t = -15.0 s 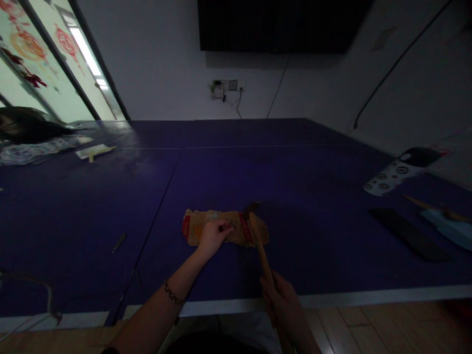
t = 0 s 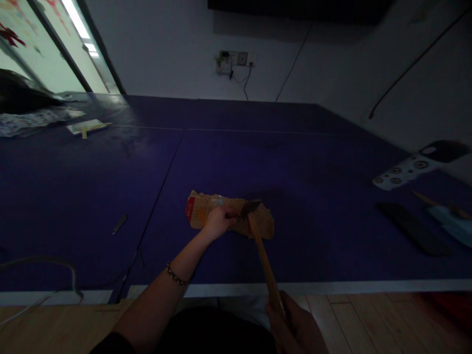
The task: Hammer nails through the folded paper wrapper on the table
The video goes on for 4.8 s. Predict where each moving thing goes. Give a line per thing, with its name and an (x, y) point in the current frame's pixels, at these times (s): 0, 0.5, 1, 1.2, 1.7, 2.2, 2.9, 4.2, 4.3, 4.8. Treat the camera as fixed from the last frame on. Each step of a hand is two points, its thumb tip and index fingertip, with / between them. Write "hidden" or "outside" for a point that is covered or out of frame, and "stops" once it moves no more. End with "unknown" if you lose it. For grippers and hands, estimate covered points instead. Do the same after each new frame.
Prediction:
wooden-handled hammer: hidden hidden hidden (274, 256) (278, 231) (282, 235) (273, 236) (267, 232) (267, 230) (275, 228)
small metal nail: hidden hidden hidden hidden hidden hidden (154, 244) (235, 215) (235, 215) (235, 220)
left hand: (235, 220)/(238, 218) (236, 221)/(239, 218) (236, 222)/(238, 219) (235, 225)/(238, 215) (230, 222)/(234, 212) (181, 231)/(181, 227) (152, 255)/(153, 258) (233, 216)/(235, 216) (233, 216)/(235, 217) (234, 222)/(237, 224)

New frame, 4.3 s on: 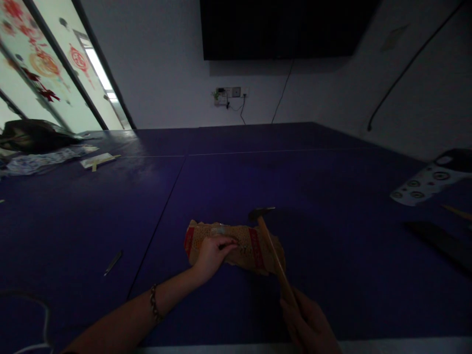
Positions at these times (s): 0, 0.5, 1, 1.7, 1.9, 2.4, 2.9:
wooden-handled hammer: (277, 264) (286, 261) (284, 263) stops

